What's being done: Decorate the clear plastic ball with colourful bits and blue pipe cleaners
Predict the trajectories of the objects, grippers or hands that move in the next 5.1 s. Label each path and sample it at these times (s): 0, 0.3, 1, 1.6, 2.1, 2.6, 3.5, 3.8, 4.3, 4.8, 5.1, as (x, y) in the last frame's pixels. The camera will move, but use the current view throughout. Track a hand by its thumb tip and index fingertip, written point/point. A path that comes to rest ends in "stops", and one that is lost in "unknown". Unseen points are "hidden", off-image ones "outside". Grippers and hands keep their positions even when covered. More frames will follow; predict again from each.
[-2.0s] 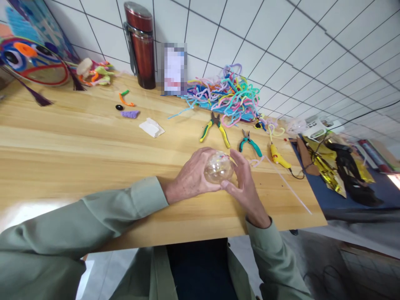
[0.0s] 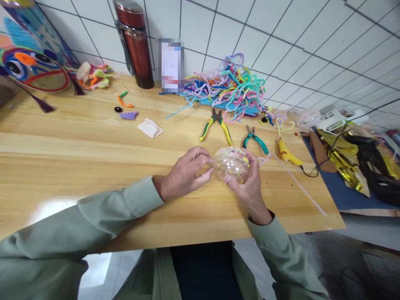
clear plastic ball with colourful bits: (231, 165) (231, 166) (232, 165) (233, 165) (234, 166) (233, 167) (236, 161) (227, 166) (225, 169) (226, 175) (230, 172)
left hand: (212, 168)/(216, 162) (214, 168)/(214, 170) (215, 167)/(211, 171) (214, 173)/(209, 174) (210, 173)/(205, 178) (213, 172)/(209, 179) (217, 177)/(210, 157) (231, 187)/(218, 148) (226, 200)/(224, 153) (227, 192)/(226, 160) (224, 179)/(223, 173)
right hand: (223, 176)/(240, 151) (222, 177)/(239, 153) (220, 177)/(244, 152) (219, 179)/(243, 157) (223, 181)/(248, 154) (222, 182)/(245, 155) (255, 162)/(236, 149) (236, 182)/(229, 151) (223, 194)/(226, 156) (220, 194)/(229, 156) (217, 187)/(237, 156)

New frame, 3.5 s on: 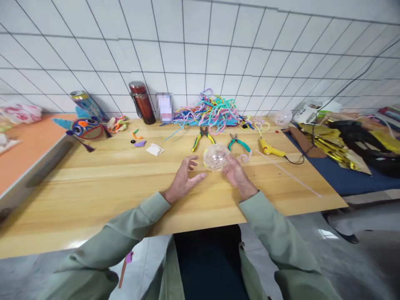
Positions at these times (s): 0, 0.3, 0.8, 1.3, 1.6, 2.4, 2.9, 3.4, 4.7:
clear plastic ball with colourful bits: (216, 158) (208, 163) (210, 167) (209, 169) (212, 167) (210, 166) (207, 168) stops
short pale pink pipe cleaner: (245, 157) (245, 157) (245, 157) (245, 157) (245, 157) (245, 157) (245, 157) (245, 157) (236, 146)
left hand: (203, 173)/(197, 160) (210, 175)/(202, 153) (213, 189)/(206, 155) (210, 181)/(205, 158) (207, 171)/(206, 168) (202, 169)/(201, 169) (207, 184)/(201, 159) (208, 180)/(201, 157) (210, 179)/(204, 156)
right hand: (225, 155)/(215, 150) (212, 170)/(209, 152) (211, 186)/(211, 158) (208, 186)/(211, 157) (207, 182)/(213, 154) (204, 180)/(213, 155) (209, 182)/(211, 153) (237, 159)/(234, 151) (238, 148)/(239, 153)

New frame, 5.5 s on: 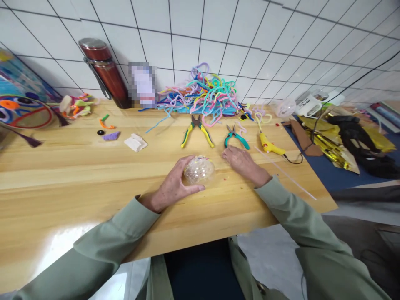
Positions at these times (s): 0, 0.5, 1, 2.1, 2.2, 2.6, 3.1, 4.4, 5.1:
clear plastic ball with colourful bits: (199, 172) (195, 167) (168, 142) (169, 143) (170, 143) (170, 144) hidden (198, 166) (198, 171)
left hand: (203, 187)/(196, 157) (201, 181)/(189, 152) (175, 149)/(158, 134) unknown
right hand: (225, 154)/(224, 156) (234, 159)/(231, 160) (230, 154)/(228, 157) (226, 184)/(219, 173) (234, 183)/(228, 171) (238, 180)/(231, 168) (256, 174)/(245, 173) (223, 153)/(215, 151) (221, 156)/(215, 157)

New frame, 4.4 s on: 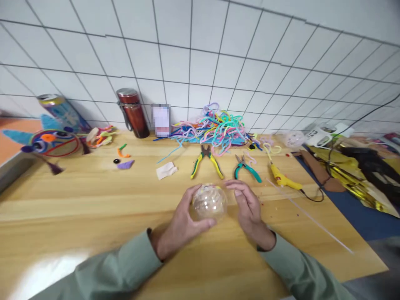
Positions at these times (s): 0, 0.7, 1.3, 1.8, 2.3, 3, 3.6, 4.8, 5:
clear plastic ball with colourful bits: (209, 203) (208, 207) (207, 164) (214, 220) (209, 209) (204, 203) (206, 205) (198, 200) (199, 200)
yellow hot glue gun: (283, 179) (283, 179) (283, 179) (283, 179) (280, 177) (294, 177) (244, 187) (237, 200) (237, 201)
left hand: (214, 221)/(202, 188) (209, 223)/(198, 192) (213, 176)/(208, 147) (217, 229)/(210, 198) (215, 225)/(209, 194) (213, 220)/(203, 187) (202, 222)/(206, 187) (206, 214)/(197, 184) (206, 216)/(198, 185)
right hand: (236, 190)/(227, 187) (234, 192)/(228, 193) (239, 190)/(245, 172) (218, 234)/(221, 198) (282, 185)/(281, 178) (278, 184)/(280, 177) (238, 198)/(229, 195) (232, 212)/(226, 207) (231, 212)/(228, 206)

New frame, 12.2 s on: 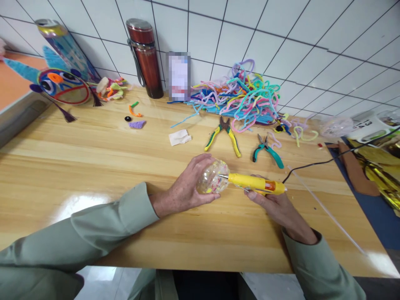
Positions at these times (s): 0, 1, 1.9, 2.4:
yellow hot glue gun: (256, 183) (255, 181) (319, 172) (316, 177)
right hand: (245, 192)/(242, 192) (245, 190)/(240, 189) (319, 179)/(314, 171) (324, 182)/(314, 172)

